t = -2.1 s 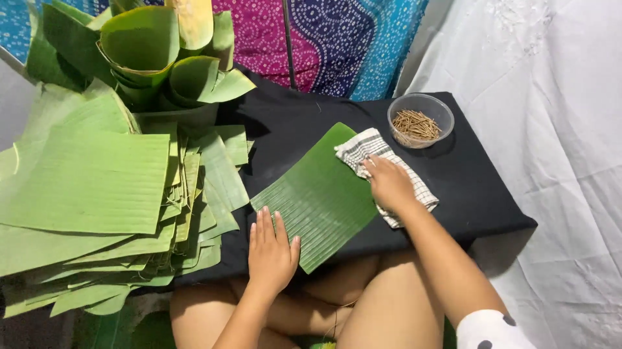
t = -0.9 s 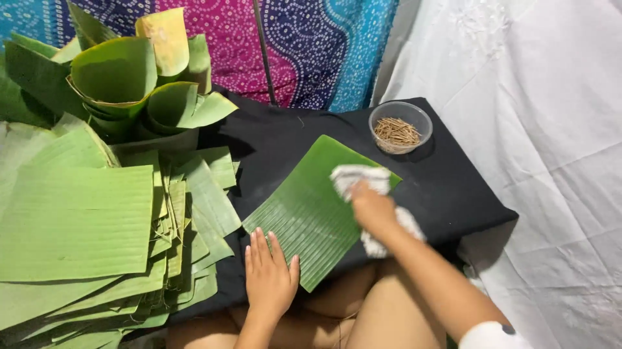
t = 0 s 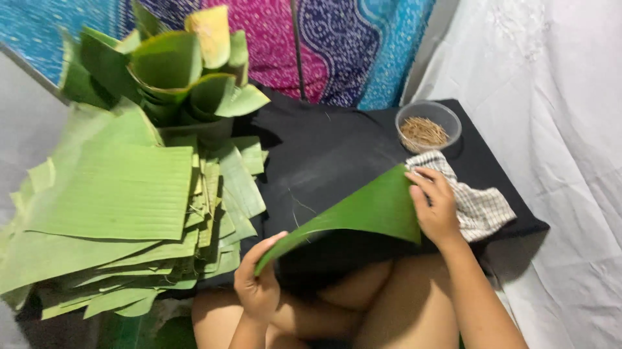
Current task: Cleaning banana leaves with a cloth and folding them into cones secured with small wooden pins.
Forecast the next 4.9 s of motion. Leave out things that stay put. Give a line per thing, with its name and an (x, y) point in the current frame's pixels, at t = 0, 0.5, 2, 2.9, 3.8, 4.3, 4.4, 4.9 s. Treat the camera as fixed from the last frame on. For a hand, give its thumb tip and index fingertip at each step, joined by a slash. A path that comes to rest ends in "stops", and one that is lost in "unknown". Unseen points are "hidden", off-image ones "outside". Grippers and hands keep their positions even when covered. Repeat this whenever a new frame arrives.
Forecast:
green banana leaf: (355, 213) (338, 226) (317, 232) (352, 240) (363, 245) (311, 177) (310, 168) (310, 124)
left hand: (272, 255)/(275, 240) (268, 240)/(271, 229) (241, 226)/(243, 215) (321, 237)/(340, 223) (306, 312)/(322, 290) (286, 209)/(328, 217) (289, 196)/(328, 204) (306, 147)/(335, 145)
right hand: (413, 190)/(407, 176) (422, 197)/(405, 201) (365, 230)/(371, 219) (368, 286)/(382, 288) (400, 250)/(379, 247) (346, 202)/(339, 190) (326, 210)/(324, 188) (365, 138)/(358, 136)

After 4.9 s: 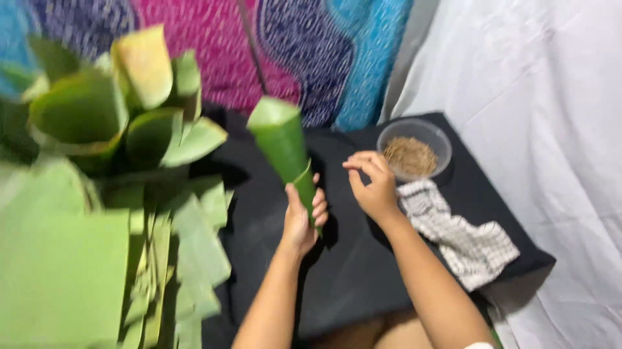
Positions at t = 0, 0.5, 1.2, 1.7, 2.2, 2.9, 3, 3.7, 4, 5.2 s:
green banana leaf: (286, 153) (282, 156) (285, 153) (285, 153) (286, 151) (287, 155) (287, 154) (291, 148) (293, 149) (300, 146)
small wooden pin: hidden hidden hidden hidden (370, 143) (321, 176) (313, 180) (313, 178) (312, 180) (320, 181)
clear plastic bowl of pins: (414, 150) (400, 148) (372, 157) stops
left hand: (282, 183)/(318, 175) (277, 184)/(306, 179) (281, 182)/(309, 178) (277, 183)/(311, 179) (279, 182)/(313, 179) (273, 183)/(311, 179) (271, 183)/(313, 182) (273, 181)/(317, 178) (275, 180)/(319, 179) (277, 173)/(313, 195)
right hand: (352, 169)/(343, 168) (377, 178)/(379, 177) (358, 169)/(351, 163) (355, 163)/(355, 160) (367, 146)/(367, 138) (335, 164)/(340, 158) (328, 171)/(332, 168) (330, 171)/(337, 170) (329, 172)/(338, 170) (325, 170)/(324, 173)

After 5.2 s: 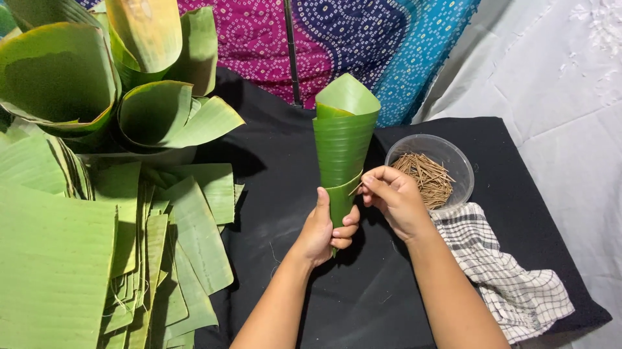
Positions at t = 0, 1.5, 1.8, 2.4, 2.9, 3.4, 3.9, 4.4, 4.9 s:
green banana leaf: (343, 145) (339, 148) (339, 139) (369, 169) (352, 242) (283, 159) (270, 158) (274, 172) (272, 170)
small wooden pin: (356, 188) (345, 196) (350, 191) hidden hidden hidden hidden hidden hidden
left hand: (311, 176)/(351, 208) (313, 181)/(354, 201) (335, 189)/(357, 187) (346, 217)/(332, 182) (348, 204)/(334, 183) (341, 203)/(324, 190) (326, 192)/(313, 171) (346, 193)/(323, 180) (335, 214)/(325, 172)
right hand: (365, 176)/(363, 179) (355, 186)/(354, 187) (371, 176)/(373, 147) (342, 206)/(354, 178) (331, 202)/(333, 173) (344, 202)/(339, 183) (344, 205)/(339, 192) (333, 216)/(342, 201) (335, 220)/(336, 205)

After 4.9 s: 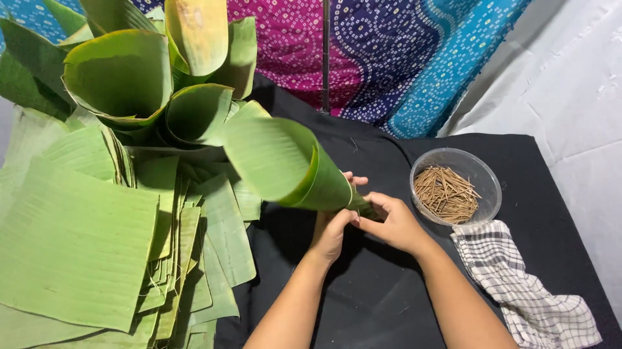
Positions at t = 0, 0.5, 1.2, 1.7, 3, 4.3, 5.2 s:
green banana leaf: (296, 170) (300, 175) (321, 196) (330, 207) (375, 196) (342, 144) (335, 139)
left hand: (356, 216)/(348, 175) (349, 195)/(322, 174) (369, 214)/(320, 167) (358, 205)/(340, 179) (346, 203)/(343, 173) (344, 187)/(333, 174) (351, 185)/(362, 178)
right hand: (354, 222)/(356, 208) (367, 211)/(365, 201) (368, 214)/(375, 195) (361, 212)/(367, 172) (465, 169)/(436, 162) (369, 200)/(376, 166) (360, 209)/(357, 195)

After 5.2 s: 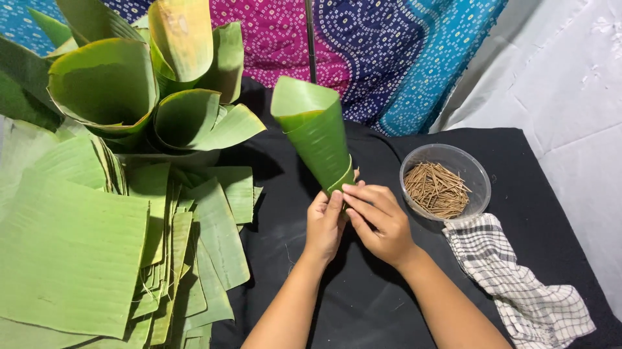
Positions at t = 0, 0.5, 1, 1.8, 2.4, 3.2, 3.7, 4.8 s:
green banana leaf: (319, 139) (352, 146) (368, 139) (410, 144) (464, 148) (467, 154) (468, 149) (349, 115)
small wooden pin: hidden (370, 186) (368, 183) (382, 180) (419, 166) (423, 169) (415, 170) hidden
left hand: (338, 184)/(350, 176) (345, 196)/(357, 181) (347, 192)/(350, 176) (349, 195)/(369, 201) (356, 205)/(351, 199) (349, 200)/(346, 196) (343, 199)/(344, 199) (335, 194)/(356, 194)
right hand: (347, 207)/(343, 194) (370, 189)/(372, 175) (384, 179)/(411, 151) (399, 180)/(393, 161) (427, 175)/(429, 157) (430, 178)/(434, 157) (421, 179)/(431, 155) (364, 189)/(368, 177)

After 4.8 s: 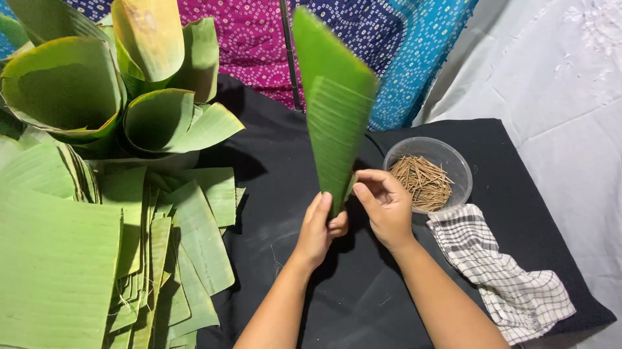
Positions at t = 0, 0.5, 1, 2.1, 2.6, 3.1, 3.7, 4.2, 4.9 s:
green banana leaf: (335, 111) (346, 133) (383, 114) (419, 149) (424, 176) (396, 172) (322, 203) (311, 194) (315, 188)
small wooden pin: hidden (342, 206) hidden hidden hidden hidden (273, 184) (282, 189) hidden
left hand: (324, 191)/(345, 191) (323, 195)/(341, 221) (340, 192)/(354, 205) (355, 211)/(341, 221) (337, 207)/(313, 188) (315, 187)/(286, 168) (275, 192)/(278, 162) (306, 192)/(291, 160) (314, 196)/(310, 174)
right hand: (353, 185)/(357, 174) (341, 208)/(346, 167) (342, 195)/(356, 173) (450, 155)/(476, 114) (458, 192)/(458, 168) (405, 217)/(405, 181) (348, 230)/(347, 224) (384, 219)/(358, 187) (338, 220)/(339, 211)

